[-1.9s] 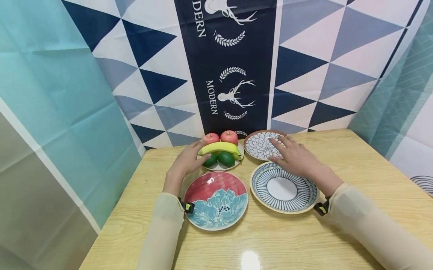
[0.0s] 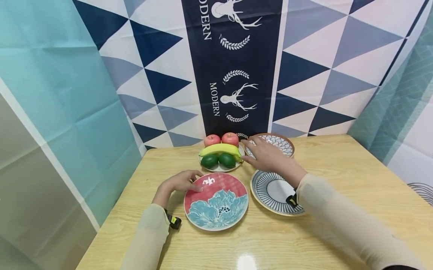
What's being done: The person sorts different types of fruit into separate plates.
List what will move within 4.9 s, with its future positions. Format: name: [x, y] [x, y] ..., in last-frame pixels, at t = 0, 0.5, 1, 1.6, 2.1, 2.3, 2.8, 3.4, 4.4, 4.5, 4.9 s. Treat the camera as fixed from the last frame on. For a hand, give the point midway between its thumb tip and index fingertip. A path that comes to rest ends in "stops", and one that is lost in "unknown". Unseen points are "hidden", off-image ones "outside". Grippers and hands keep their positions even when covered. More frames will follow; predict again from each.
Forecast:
dark green avocado: [227, 160] [227, 160] [227, 160] [222, 159] [222, 158] [221, 159] [223, 160] [223, 161] [224, 159] [223, 160] [218, 171]
right hand: [249, 149] [235, 151] [231, 149] [226, 150] [227, 155] [226, 157] [227, 160] [228, 161] [228, 160] [226, 162] [220, 173]

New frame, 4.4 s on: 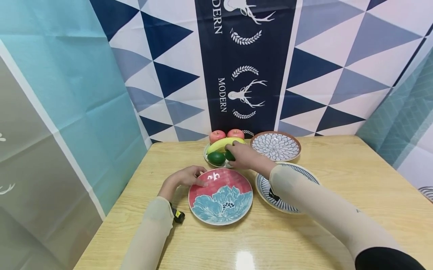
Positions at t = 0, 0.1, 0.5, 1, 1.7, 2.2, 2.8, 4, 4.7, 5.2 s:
dark green avocado: [230, 155] [229, 157] [223, 167] [218, 173] [212, 184] [213, 183] [213, 184] [216, 188] stops
right hand: [234, 157] [232, 159] [226, 170] [221, 176] [215, 186] [215, 184] [215, 186] [214, 181] [219, 168] [219, 160]

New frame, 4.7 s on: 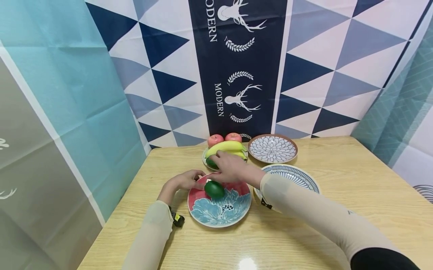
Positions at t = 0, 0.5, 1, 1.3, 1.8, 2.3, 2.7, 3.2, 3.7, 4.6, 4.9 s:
dark green avocado: [212, 162] [212, 162] [212, 161] [211, 160] [211, 160] [210, 161] [211, 161] [210, 162] [210, 163] [219, 172] [223, 175]
right hand: [217, 170] [216, 162] [217, 161] [217, 160] [217, 162] [217, 162] [218, 163] [215, 165] [216, 165] [225, 175] [229, 178]

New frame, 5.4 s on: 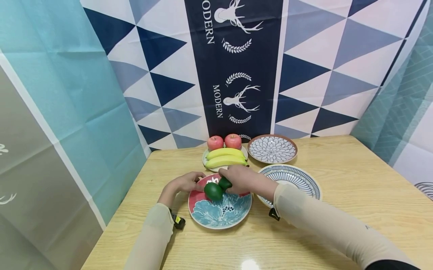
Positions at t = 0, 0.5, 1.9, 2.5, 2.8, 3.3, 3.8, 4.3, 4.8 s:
right hand: [232, 186] [230, 186] [242, 160] [255, 152] [263, 150] [280, 154] [296, 159] [303, 166] [304, 173]

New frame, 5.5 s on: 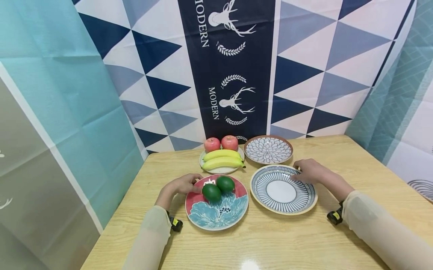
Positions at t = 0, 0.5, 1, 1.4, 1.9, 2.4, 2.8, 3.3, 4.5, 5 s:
left hand: [211, 188] [211, 188] [211, 188] [211, 188] [211, 188] [211, 182] [211, 171] [220, 156] [230, 160] [232, 161]

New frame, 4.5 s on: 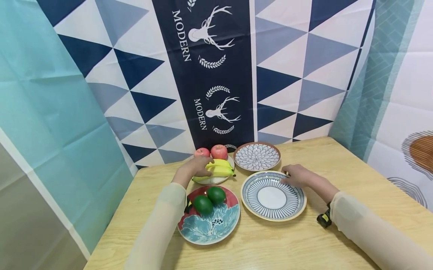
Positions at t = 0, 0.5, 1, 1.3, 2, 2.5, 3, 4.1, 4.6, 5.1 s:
yellow banana: [215, 172] [216, 171] [217, 171] [217, 171] [216, 171] [216, 172] [216, 172] [229, 169] [249, 174] [267, 181]
left hand: [220, 168] [222, 169] [224, 171] [224, 172] [221, 172] [222, 171] [221, 172] [235, 170] [254, 175] [269, 181]

